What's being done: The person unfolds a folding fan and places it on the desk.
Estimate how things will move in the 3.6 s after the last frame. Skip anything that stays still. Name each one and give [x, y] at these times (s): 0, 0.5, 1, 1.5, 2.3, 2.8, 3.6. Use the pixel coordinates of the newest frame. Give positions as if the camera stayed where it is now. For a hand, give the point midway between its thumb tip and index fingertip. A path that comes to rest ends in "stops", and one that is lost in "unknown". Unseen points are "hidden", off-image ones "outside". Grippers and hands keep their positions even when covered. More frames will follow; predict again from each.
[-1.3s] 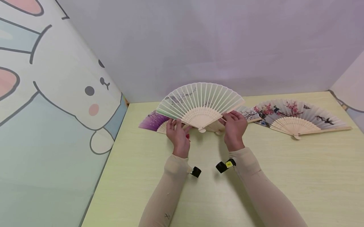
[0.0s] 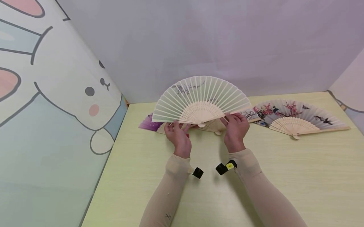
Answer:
pale green folding fan: [201, 100] [201, 101] [198, 106] [186, 114] [160, 128] [153, 136] [143, 147]
left hand: [173, 119] [173, 121] [170, 123] [158, 132] [135, 152] [124, 158] [108, 170]
right hand: [232, 112] [230, 114] [227, 119] [215, 125] [185, 128] [176, 134] [168, 144]

